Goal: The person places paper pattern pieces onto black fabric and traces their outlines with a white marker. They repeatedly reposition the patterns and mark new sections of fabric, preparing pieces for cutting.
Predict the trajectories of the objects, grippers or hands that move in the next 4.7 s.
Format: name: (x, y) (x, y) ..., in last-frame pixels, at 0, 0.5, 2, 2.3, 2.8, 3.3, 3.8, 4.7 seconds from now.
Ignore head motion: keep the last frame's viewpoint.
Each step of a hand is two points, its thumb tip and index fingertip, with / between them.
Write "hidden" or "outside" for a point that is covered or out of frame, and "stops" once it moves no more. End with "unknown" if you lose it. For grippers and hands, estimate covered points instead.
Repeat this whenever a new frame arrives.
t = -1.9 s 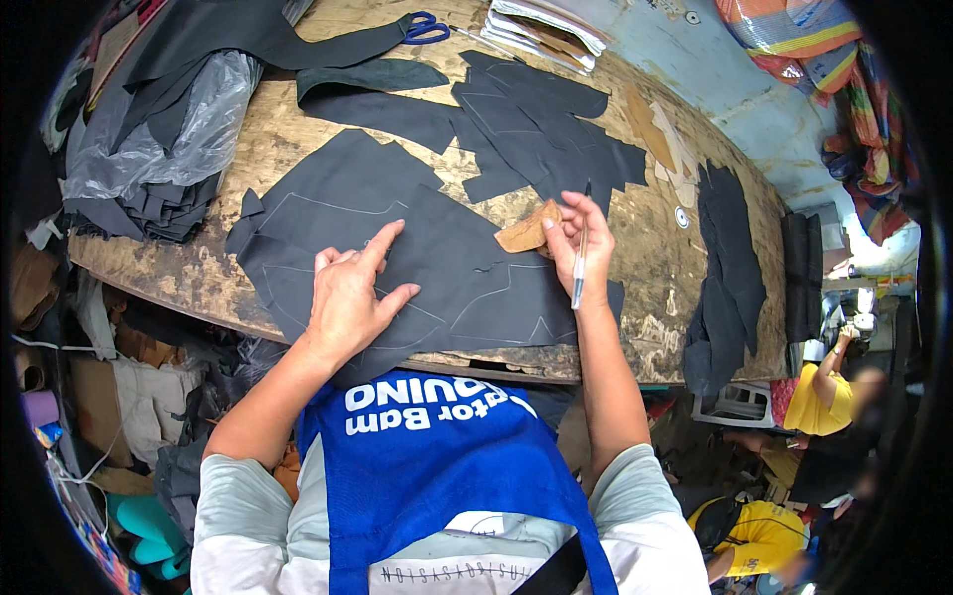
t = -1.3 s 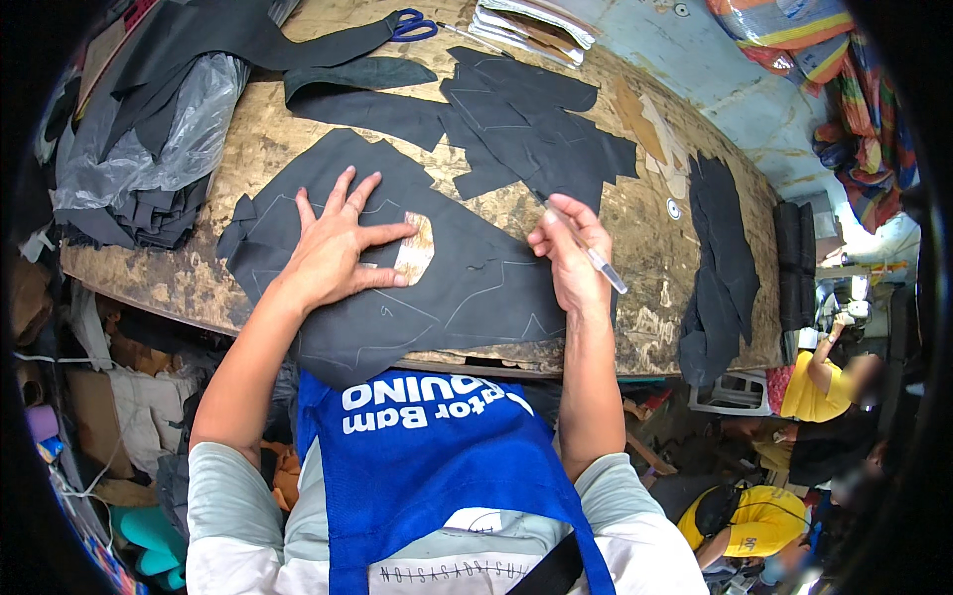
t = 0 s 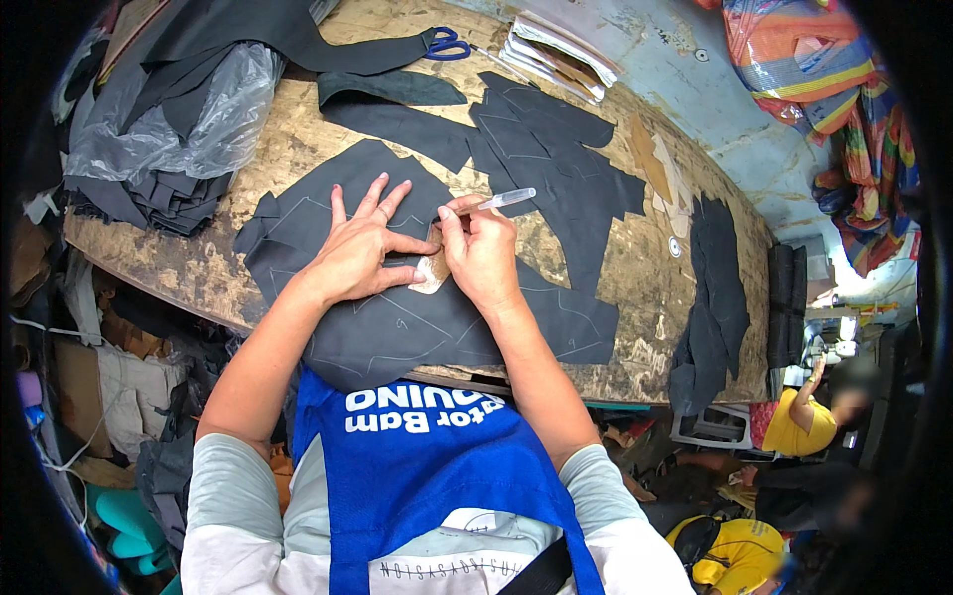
small brown paper pattern piece: (432, 265) (436, 255) (403, 286) (396, 293) (420, 284) (467, 261) stops
clear marking pen: (488, 204) (450, 312) (546, 273) (502, 270) (593, 273) (569, 285) (499, 292) (497, 291)
left hand: (413, 284)/(429, 249) (414, 284)/(428, 246) (381, 311)/(394, 277) (375, 316)/(388, 282) (401, 309)/(410, 269) (447, 303)/(456, 246) (448, 295)/(455, 241) (446, 298)/(451, 233)
right hand: (443, 211)/(446, 213) (442, 291)/(448, 285) (493, 265)/(494, 259) (453, 257)/(455, 257) (555, 249)/(552, 249) (527, 251)/(527, 242) (483, 278)/(492, 252) (485, 271)/(491, 251)

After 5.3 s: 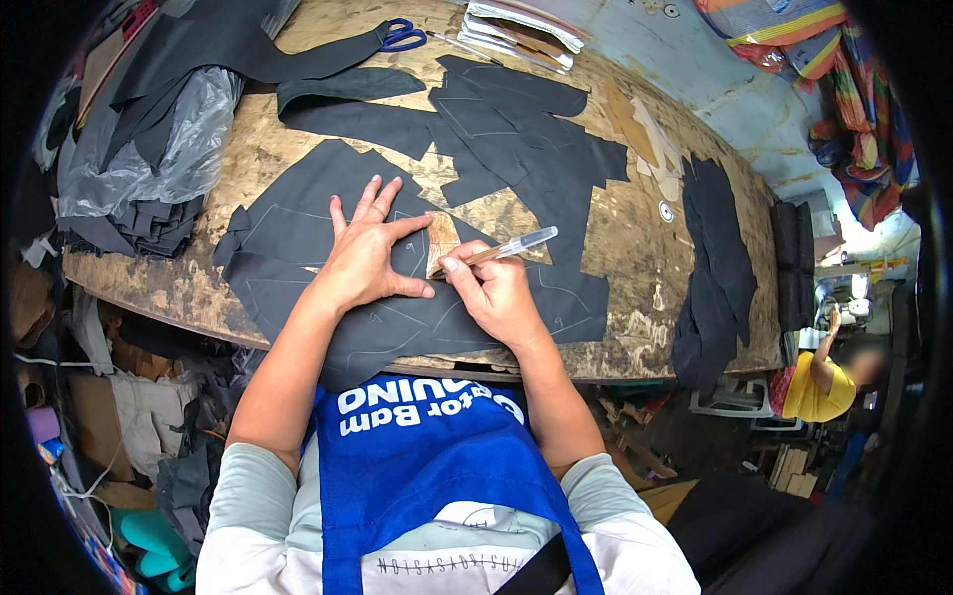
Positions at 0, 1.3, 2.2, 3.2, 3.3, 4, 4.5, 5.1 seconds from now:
small brown paper pattern piece: (442, 242) (441, 245) (436, 242) (226, 207) (216, 214) (213, 214) (327, 203) (606, 142)
clear marking pen: (499, 251) (495, 189) (531, 258) (557, 305) (555, 308) (893, 254) (746, 307) (638, 193)
large black fabric piece with traced outlines: (412, 297) (412, 297) (412, 297) (395, 282) (393, 281) (794, 171) (727, 257) (727, 257)
left hand: (426, 298)/(425, 220) (429, 266)/(429, 233) (415, 267)/(420, 227) (215, 207)/(208, 188) (206, 213)/(201, 197) (202, 218)/(194, 195) (317, 208)/(305, 178) (447, 280)/(437, 238)
right hand: (447, 263)/(448, 262) (454, 197)/(455, 208) (475, 242)/(470, 244) (535, 285)/(555, 268) (535, 293)/(552, 278) (869, 194)/(870, 177) (742, 259)/(727, 250) (607, 160)/(618, 142)

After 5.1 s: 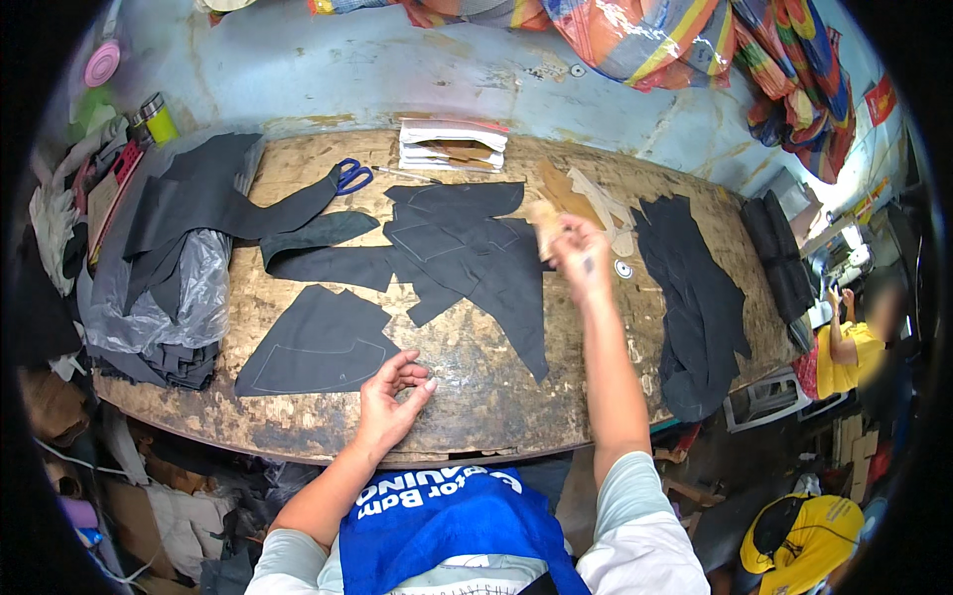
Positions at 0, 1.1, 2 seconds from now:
blue-handled scissors: (347, 178) (345, 180) (586, 276)
left hand: (429, 386)/(415, 352) (456, 348)/(454, 330) (483, 254)/(487, 221)
right hand: (550, 243)/(557, 222) (360, 182)/(348, 175) (583, 292)/(572, 270)

